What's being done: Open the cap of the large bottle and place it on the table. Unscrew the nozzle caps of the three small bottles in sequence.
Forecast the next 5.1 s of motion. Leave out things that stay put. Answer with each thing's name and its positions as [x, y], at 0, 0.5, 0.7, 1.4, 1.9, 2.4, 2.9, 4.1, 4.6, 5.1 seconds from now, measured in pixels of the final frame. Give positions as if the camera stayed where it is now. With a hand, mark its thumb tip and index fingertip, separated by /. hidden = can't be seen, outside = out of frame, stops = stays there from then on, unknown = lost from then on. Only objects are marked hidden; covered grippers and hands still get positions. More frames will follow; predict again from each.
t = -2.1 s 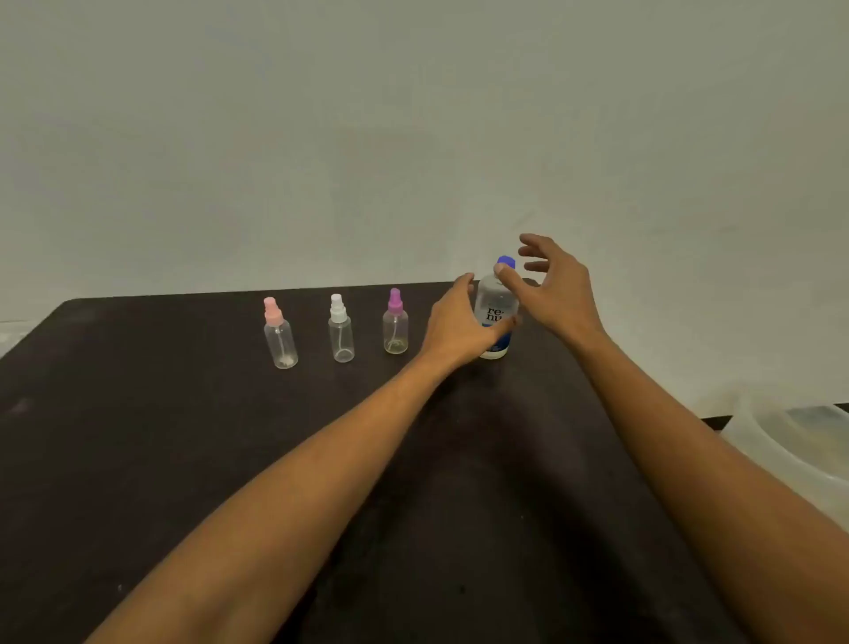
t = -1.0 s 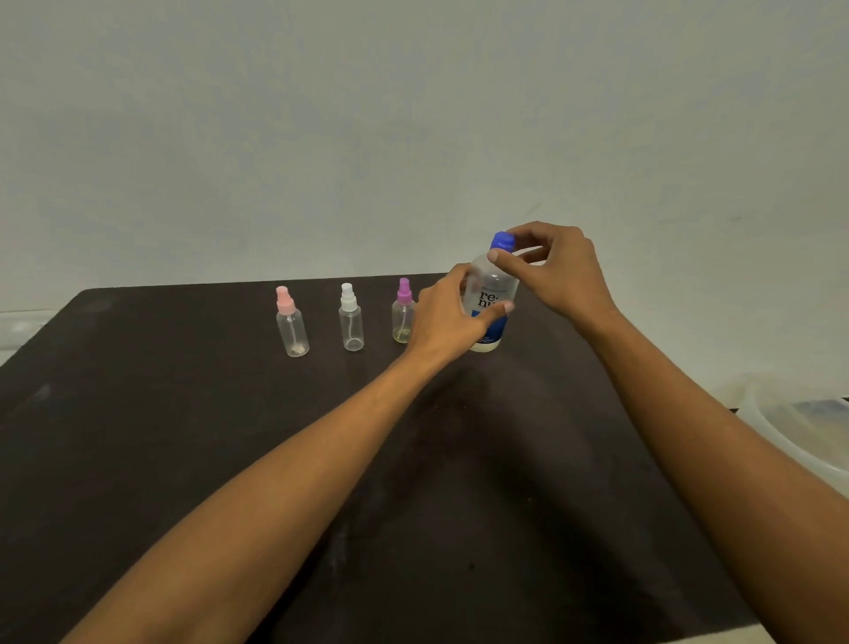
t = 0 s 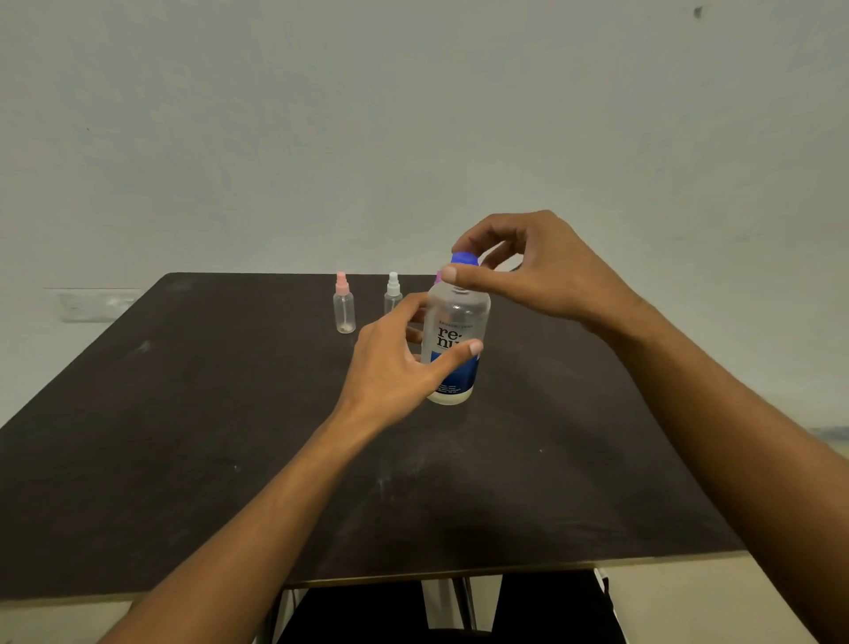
large clear bottle with blue label: [455, 340] [457, 350] [453, 348] [459, 348] [460, 352] [460, 348] [476, 351] [539, 319] stops
blue screw cap: [464, 260] [467, 278] [464, 277] [471, 276] [474, 282] [489, 258] [540, 306] [584, 348] [580, 354] [578, 355]
left hand: [478, 341]/[439, 295] [478, 351]/[440, 302] [475, 349]/[438, 298] [482, 348]/[443, 302] [482, 352]/[444, 306] [479, 348]/[445, 302] [498, 354]/[467, 310] [558, 323]/[527, 299] [553, 335]/[523, 297] [466, 336]/[447, 299]
right hand: [449, 264]/[456, 254] [459, 282]/[455, 275] [467, 289]/[448, 279] [455, 287]/[443, 271] [478, 295]/[454, 282] [498, 272]/[486, 251] [537, 324]/[550, 302] [573, 357]/[586, 342] [568, 361]/[586, 342] [509, 330]/[523, 311]

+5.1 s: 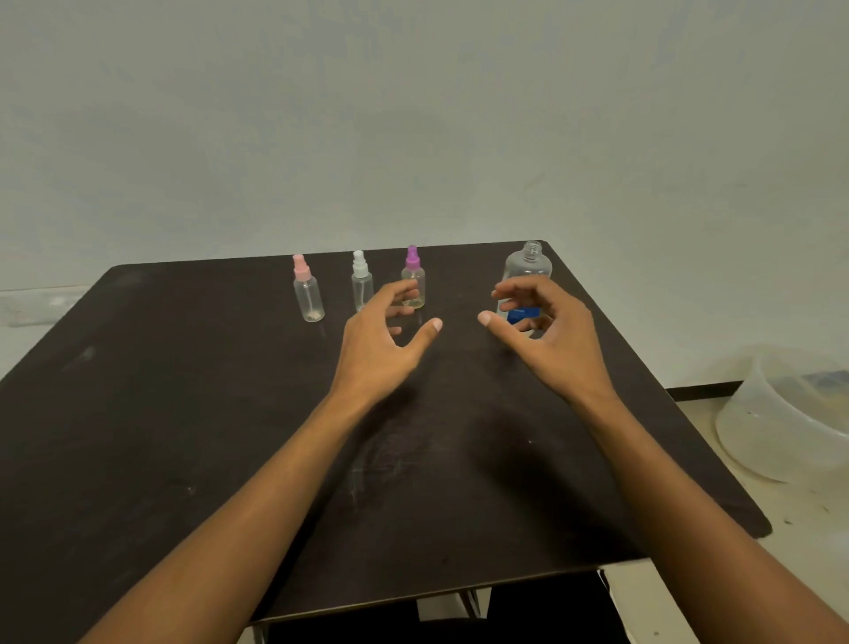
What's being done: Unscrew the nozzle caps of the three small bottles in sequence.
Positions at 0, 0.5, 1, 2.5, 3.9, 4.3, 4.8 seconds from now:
small wide yellowish clear bottle: [414, 285] [414, 285] [414, 285] [387, 353] [378, 364] [367, 367] [371, 358]
purple spray nozzle cap: [413, 256] [413, 256] [413, 257] [392, 308] [415, 273] [464, 284] [438, 348]
left hand: [439, 322]/[416, 279] [437, 302]/[391, 265] [420, 287]/[411, 274] [410, 354]/[382, 323] [402, 370]/[377, 334] [392, 375]/[364, 342] [396, 366]/[371, 338]
right hand: [486, 313]/[502, 289] [420, 270]/[438, 254] [404, 271]/[415, 263] [357, 322]/[376, 311] [415, 293]/[385, 277] [451, 297]/[457, 282] [423, 356]/[435, 346]

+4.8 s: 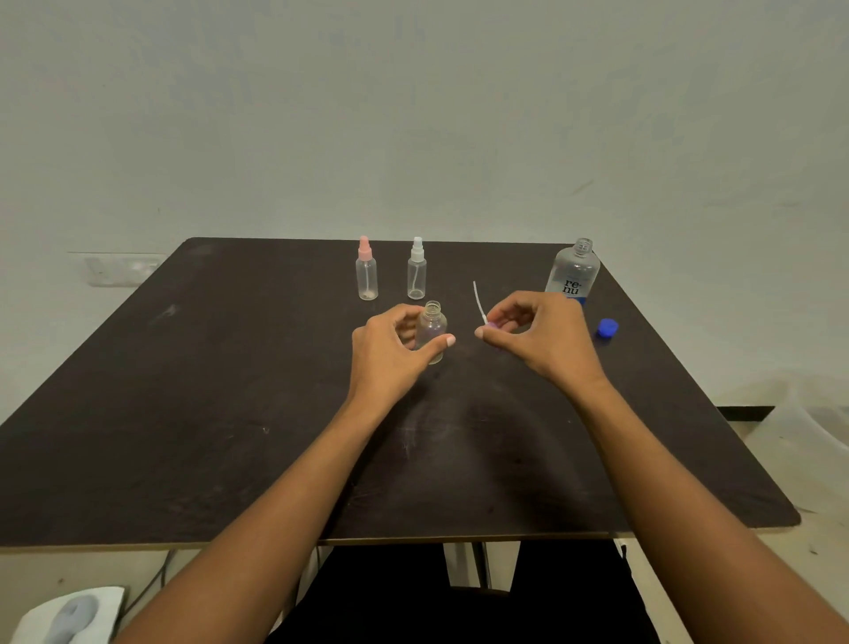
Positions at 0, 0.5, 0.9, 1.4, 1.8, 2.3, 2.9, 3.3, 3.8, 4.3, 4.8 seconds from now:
purple spray nozzle cap: [494, 325] [478, 367] [475, 369] stops
small slim clear bottle: [417, 279] [417, 279] [417, 279] [417, 279] [417, 279] [417, 279] [414, 270] [416, 268] [381, 272] [351, 309] [333, 319]
white spray nozzle cap: [417, 248] [417, 248] [417, 248] [417, 248] [417, 248] [417, 248] [417, 246] [419, 241] [386, 227] [349, 255] [333, 269]
left hand: [454, 338]/[432, 313] [459, 344]/[436, 322] [461, 352]/[439, 327] [461, 352]/[433, 322] [455, 342]/[423, 304] [412, 277]/[399, 261] [427, 275]/[411, 260] [425, 264]/[416, 257] [396, 262]/[377, 247] [363, 297]/[348, 273] [348, 308]/[334, 283]
right hand: [480, 331]/[491, 323] [465, 368]/[475, 361] [461, 365]/[471, 361] [458, 364]/[472, 357] [488, 324]/[495, 320] [463, 267]/[469, 266] [410, 257]/[421, 247] [412, 251]/[422, 241] [367, 237]/[393, 231] [339, 274]/[345, 267] [324, 289]/[330, 284]

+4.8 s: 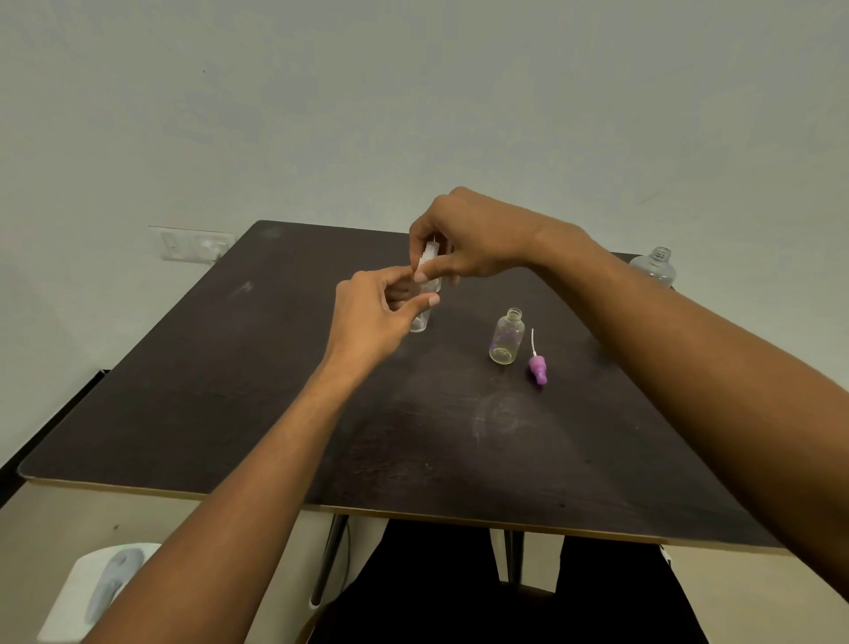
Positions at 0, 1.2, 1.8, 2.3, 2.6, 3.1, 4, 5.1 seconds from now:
small slim clear bottle: [423, 305] [417, 310] [413, 319] [432, 332] stops
white spray nozzle cap: [428, 258] [446, 231] [496, 278] [457, 376] [453, 374] stops
left hand: [438, 296]/[423, 271] [435, 310]/[418, 282] [429, 323]/[415, 300] [445, 337]/[431, 313] [441, 339]/[430, 316] [437, 351]/[428, 325] [415, 326]/[403, 285] [448, 270]/[428, 259]
right hand: [419, 276]/[423, 272] [441, 251]/[427, 245] [492, 279]/[483, 270] [449, 366]/[457, 367] [444, 361]/[450, 357] [446, 357]/[452, 354] [490, 322]/[496, 305] [428, 244]/[441, 241]

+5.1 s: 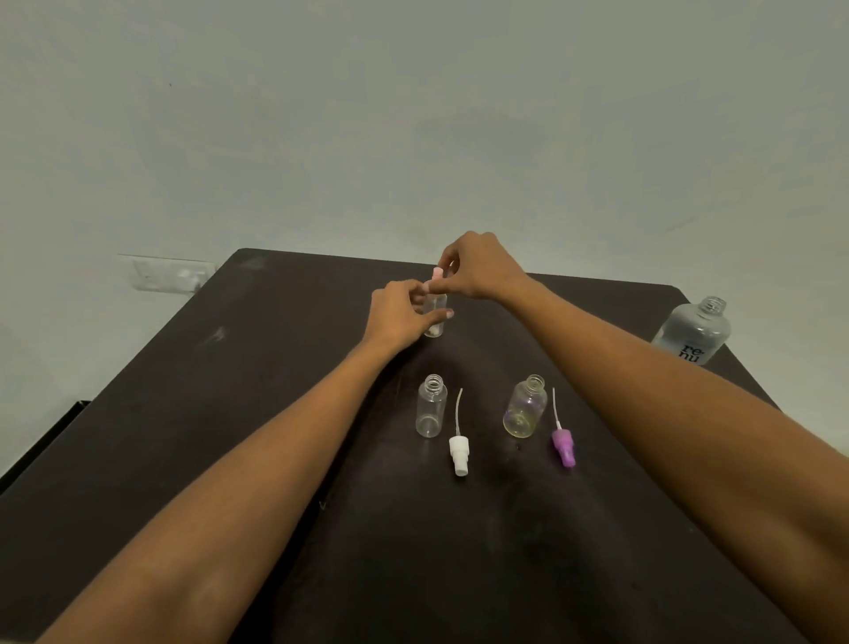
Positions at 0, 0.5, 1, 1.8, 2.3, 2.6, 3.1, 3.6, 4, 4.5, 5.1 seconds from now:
small slim clear bottle: [434, 315] [416, 293] [347, 339] [350, 358] [331, 369] [317, 378] [323, 380] [337, 405] stops
pink spray nozzle cap: [438, 277] [423, 242] [345, 271] [362, 298] [429, 263] [452, 315] [407, 409] [374, 469] [368, 470] stops
left hand: [452, 316]/[429, 299] [440, 288]/[411, 270] [369, 325]/[341, 295] [379, 355]/[346, 307] [356, 374]/[329, 333] [341, 386]/[317, 351] [347, 389]/[326, 355] [356, 416]/[341, 391] [357, 427]/[342, 399] [354, 440]/[339, 398] [354, 444]/[339, 400]
right hand: [430, 285]/[444, 280] [408, 257]/[426, 253] [318, 299]/[314, 274] [354, 324]/[341, 317] [408, 289]/[400, 270] [435, 329]/[443, 312] [382, 396]/[411, 390] [354, 454]/[379, 455] [351, 457]/[374, 457] [345, 453]/[374, 450] [347, 454]/[375, 449]

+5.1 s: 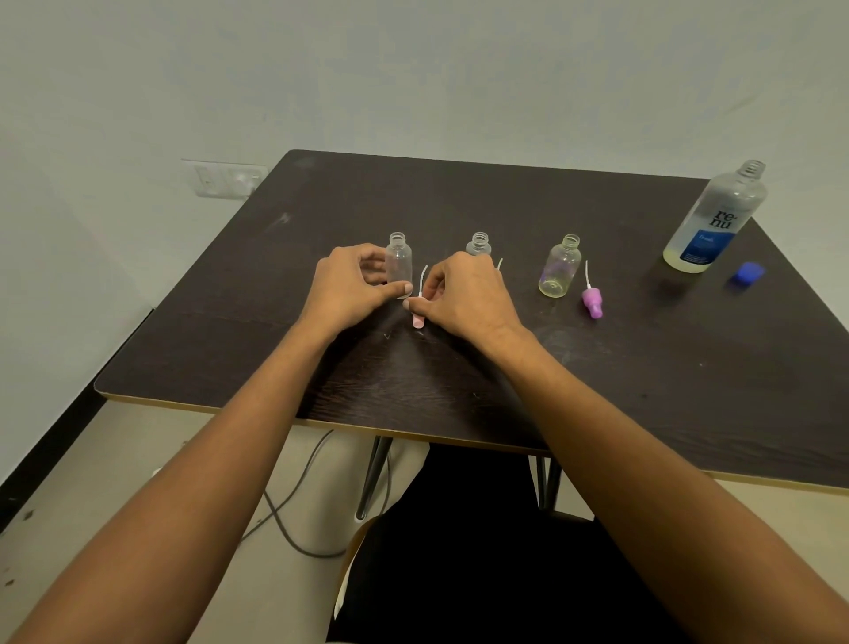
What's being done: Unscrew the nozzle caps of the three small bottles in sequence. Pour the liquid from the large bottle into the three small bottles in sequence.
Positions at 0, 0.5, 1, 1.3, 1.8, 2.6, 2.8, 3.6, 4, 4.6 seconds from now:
large clear bottle with blue label: [714, 220] [714, 220] [714, 220] [714, 220] [714, 220] [714, 220] [714, 220] [718, 220] [716, 219] [747, 181]
small wide yellowish clear bottle: [560, 267] [560, 267] [560, 267] [560, 267] [560, 267] [560, 267] [560, 267] [561, 268] [567, 256] [604, 207]
left hand: [411, 292]/[396, 259] [409, 288]/[389, 251] [430, 242]/[395, 185] [572, 263]/[538, 185] [634, 286]/[611, 218] [586, 271]/[544, 226] [585, 273]/[549, 232] [579, 277]/[559, 253] [586, 264]/[564, 239] [628, 213]/[604, 186]
right hand: [405, 299]/[428, 298] [410, 295]/[432, 303] [629, 252]/[626, 237] [764, 289]/[776, 242] [812, 300]/[817, 254] [746, 214]/[800, 181] [716, 212]/[782, 179] [707, 221]/[739, 200] [709, 216]/[740, 197] [749, 177]/[782, 147]

